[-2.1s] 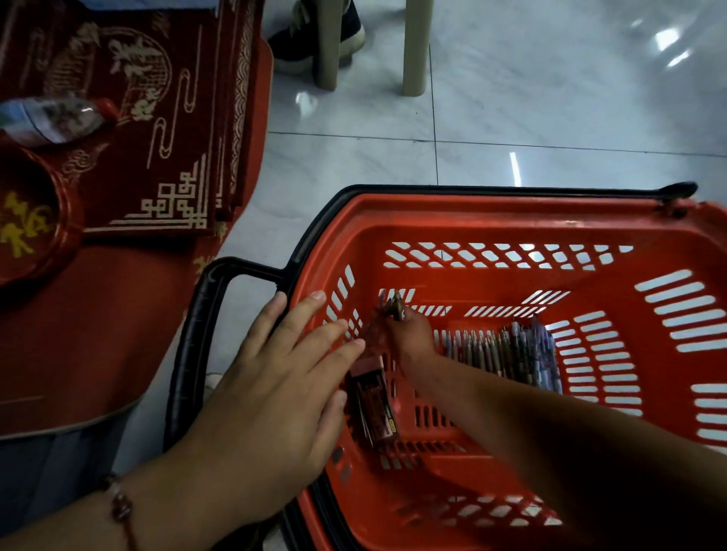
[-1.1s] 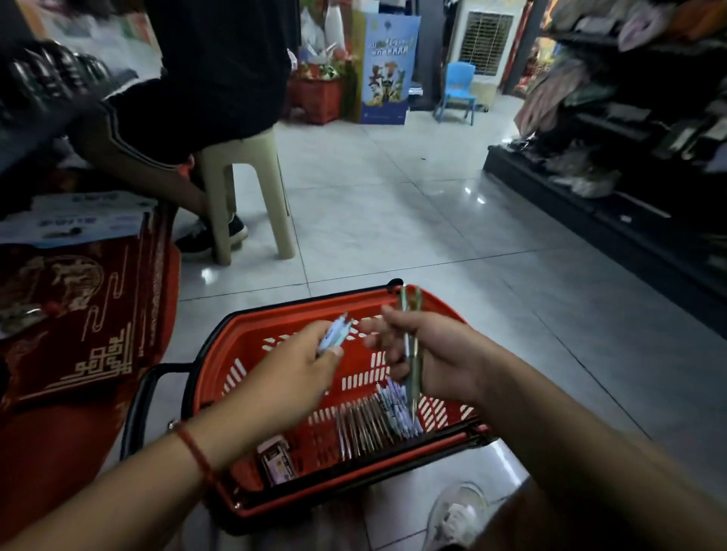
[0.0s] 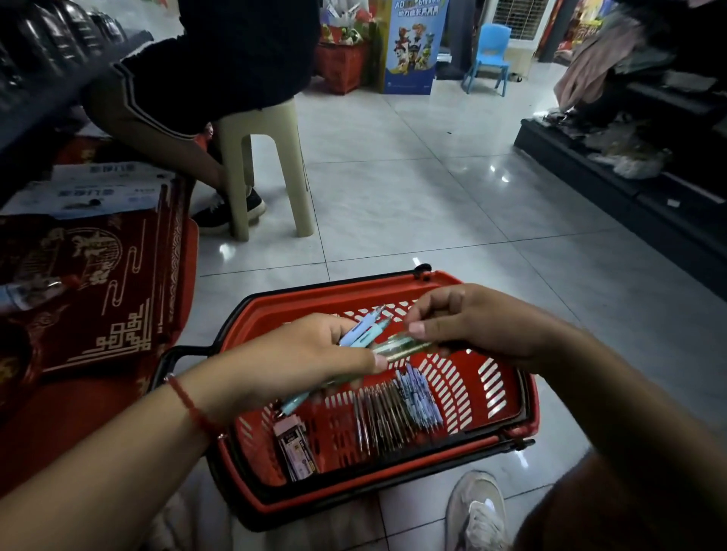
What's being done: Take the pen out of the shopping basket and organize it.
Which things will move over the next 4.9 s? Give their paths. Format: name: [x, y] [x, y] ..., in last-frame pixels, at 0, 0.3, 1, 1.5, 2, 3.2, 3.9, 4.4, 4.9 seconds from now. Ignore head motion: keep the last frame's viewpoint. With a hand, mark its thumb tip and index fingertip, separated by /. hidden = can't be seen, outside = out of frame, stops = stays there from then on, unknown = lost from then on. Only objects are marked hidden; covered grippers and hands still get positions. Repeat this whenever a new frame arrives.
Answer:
lavender-blue pen: [359, 329] [297, 332] [237, 357] [254, 361] [305, 345] [254, 363] [250, 356] [309, 387] [351, 386]
light turquoise pen: [363, 340] [300, 341] [243, 358] [259, 363] [312, 347] [260, 365] [256, 358] [291, 375] [329, 395]
translucent olive-green pen: [400, 351] [327, 343] [262, 350] [276, 358] [331, 347] [373, 406] hidden hidden hidden
left hand: [386, 363]/[371, 368] [318, 350]/[308, 362] [249, 365]/[255, 370] [267, 366]/[267, 377] [321, 351]/[323, 362] [260, 371]/[269, 375] [258, 362]/[258, 370] [328, 394]/[309, 401] [334, 396]/[324, 398]
right hand: [412, 331]/[411, 332] [441, 329]/[426, 335] [388, 420]/[391, 419] [349, 409]/[360, 416] [334, 331]/[332, 343] [380, 415]/[386, 413] [321, 404]/[327, 409] [314, 386]/[308, 371] [368, 384]/[370, 380]

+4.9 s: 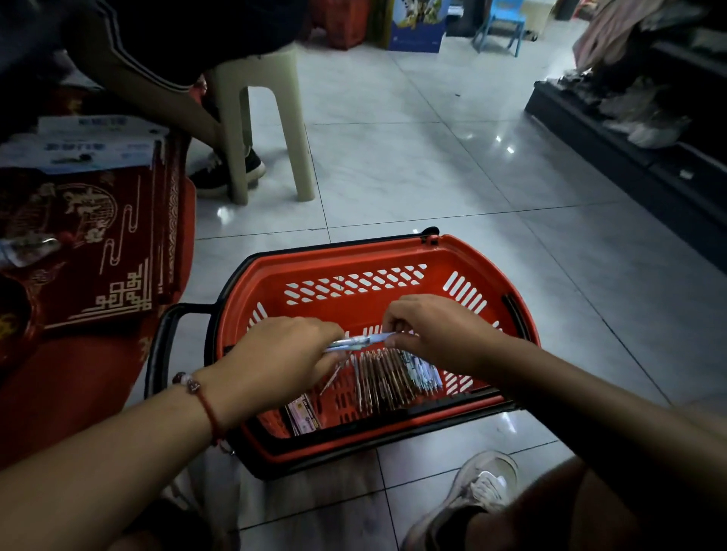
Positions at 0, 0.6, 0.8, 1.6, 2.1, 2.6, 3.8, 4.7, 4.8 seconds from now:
lavender-blue pen: [366, 340] [428, 317] [432, 324] hidden hidden hidden hidden hidden hidden
light turquoise pen: [344, 347] [326, 321] [329, 310] [334, 317] [376, 343] [435, 314] hidden hidden hidden
left hand: [350, 348]/[339, 350] [317, 315]/[330, 310] [321, 312]/[337, 291] [331, 313]/[330, 311] [351, 358]/[351, 320] [338, 370]/[329, 307] [270, 373]/[262, 343] [318, 359]/[309, 319] [342, 359]/[333, 316]
right hand: [383, 338]/[385, 335] [447, 335]/[455, 347] [442, 346]/[450, 350] [357, 328]/[349, 308] [390, 351]/[383, 344] [447, 341]/[451, 346] [378, 355]/[373, 346] [364, 382]/[350, 355] [373, 377]/[363, 342]

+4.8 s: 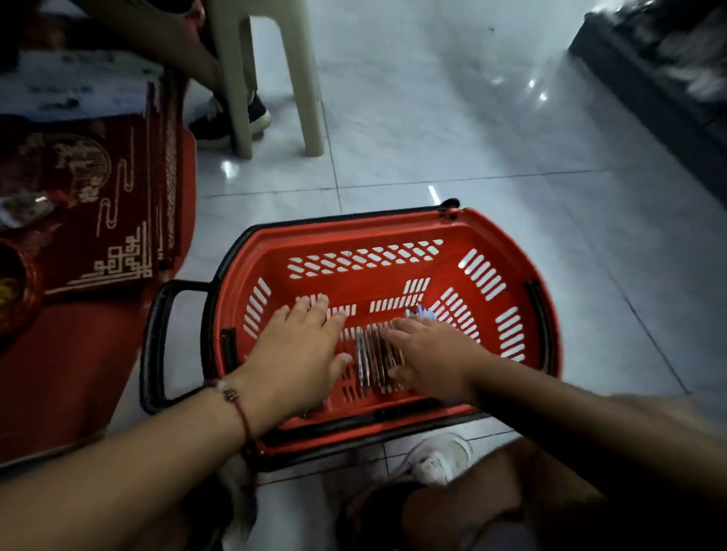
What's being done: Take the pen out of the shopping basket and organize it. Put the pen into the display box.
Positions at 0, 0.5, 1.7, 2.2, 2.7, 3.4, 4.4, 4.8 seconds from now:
translucent pink pen: hidden hidden hidden hidden [360, 359] [419, 307] [230, 267] hidden
translucent green pen: hidden hidden hidden hidden hidden [380, 338] outside hidden
translucent green pen: hidden hidden hidden hidden hidden [392, 332] outside hidden
translucent teal pen: hidden hidden hidden hidden hidden [398, 311] outside hidden
left hand: [352, 347]/[344, 296] [393, 354]/[372, 349] [375, 356]/[348, 331] [368, 343]/[360, 341] [389, 359]/[385, 358] [393, 279]/[368, 295] outside unknown
right hand: [386, 366]/[376, 322] [441, 374]/[435, 328] [417, 392]/[402, 364] [422, 385]/[408, 367] [389, 346]/[380, 283] [385, 397]/[391, 396] [238, 282]/[202, 299] unknown

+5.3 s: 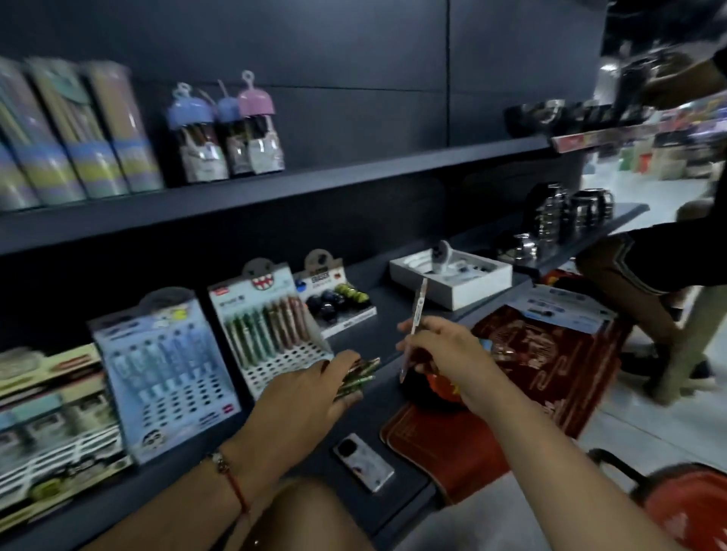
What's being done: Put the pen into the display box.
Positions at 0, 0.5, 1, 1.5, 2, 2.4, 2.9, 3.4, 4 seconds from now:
translucent pink pen: [413, 329] [364, 332] [294, 337] [287, 321] [268, 326] [263, 330] [248, 331] stops
translucent pink pen: [361, 369] hidden hidden hidden hidden hidden [239, 384] [249, 376] [297, 351]
translucent green pen: [354, 382] [303, 380] [220, 385] [230, 371] [230, 369] [222, 376] [217, 369] [193, 371] [228, 391]
translucent green pen: [354, 387] [302, 388] [222, 392] [227, 379] [226, 378] [219, 384] [217, 376] [197, 373] [226, 397]
left hand: [365, 385]/[361, 341] [309, 389]/[309, 350] [227, 398]/[223, 359] [239, 378]/[234, 349] [240, 377]/[235, 349] [231, 382]/[225, 354] [229, 375]/[220, 361] [208, 366]/[211, 373] [244, 391]/[235, 399]
right hand: [406, 335]/[394, 334] [366, 323]/[357, 320] [293, 324]/[293, 326] [294, 316]/[292, 317] [274, 325]/[268, 333] [265, 335]/[266, 331] [234, 359]/[226, 369] [283, 350]/[281, 351] [314, 326]/[316, 327]

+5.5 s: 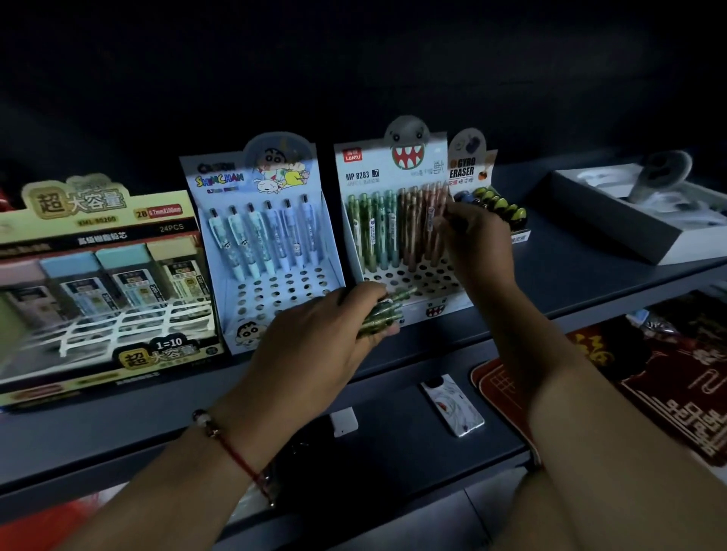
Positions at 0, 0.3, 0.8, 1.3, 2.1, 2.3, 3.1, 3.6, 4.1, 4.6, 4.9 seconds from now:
translucent green pen: [383, 309] [382, 311] [394, 333] [438, 323] [422, 250] [403, 247] [374, 239] [366, 243] [368, 237] stops
translucent green pen: [381, 320] [377, 324] [388, 348] [360, 356] [348, 332] [346, 326] [347, 314] [353, 305] [338, 335] [387, 334] [415, 310]
left hand: [396, 330]/[386, 292] [395, 335]/[386, 295] [427, 355]/[400, 324] [401, 366]/[379, 337] [372, 344]/[337, 353] [369, 335]/[337, 343] [368, 320]/[341, 330] [372, 311]/[342, 323] [360, 343]/[341, 339] [403, 364]/[361, 356] [411, 362]/[376, 342]
right hand: [442, 219]/[441, 233] [440, 222]/[441, 213] [405, 308]/[395, 311] [502, 297]/[497, 296] [457, 228]/[458, 225] [422, 225]/[426, 220] [376, 221]/[386, 201] [362, 241]/[369, 223] [351, 336]/[349, 321] [410, 314]/[415, 319] [458, 264]/[454, 267]

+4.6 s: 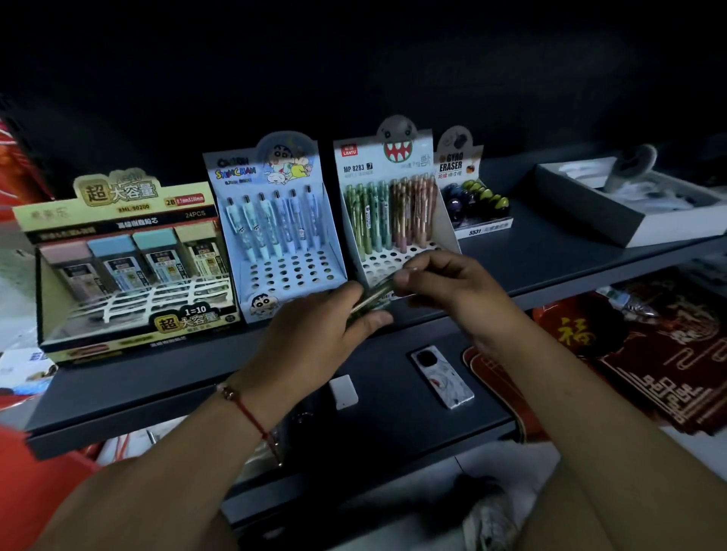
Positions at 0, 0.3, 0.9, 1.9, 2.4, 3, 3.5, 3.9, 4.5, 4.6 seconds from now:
translucent green pen: [378, 293] [402, 277] [428, 227] [381, 219] [374, 231] [375, 220] stops
translucent teal pen: [379, 304] [384, 301] [380, 297] [361, 286] [357, 285] [344, 266] [384, 273] [425, 234] [397, 231] [395, 228]
translucent teal pen: hidden [380, 307] [375, 302] [358, 290] [353, 290] [339, 274] [353, 272] [375, 264] [359, 268] [357, 271]
left hand: [391, 317]/[357, 313] [398, 316]/[370, 303] [370, 306]/[376, 280] [345, 306]/[352, 266] [341, 306]/[349, 266] [338, 287]/[334, 244] [355, 279]/[352, 232] [360, 285]/[367, 237] [343, 288]/[356, 242] [344, 287]/[354, 244]
right hand: [397, 278]/[401, 282] [437, 239]/[433, 241] [449, 211]/[453, 211] [382, 199]/[395, 200] [371, 213]/[383, 213] [357, 251]/[350, 256] [413, 252]/[416, 255] [465, 218]/[465, 224] [403, 209]/[408, 206] [400, 207]/[408, 198]

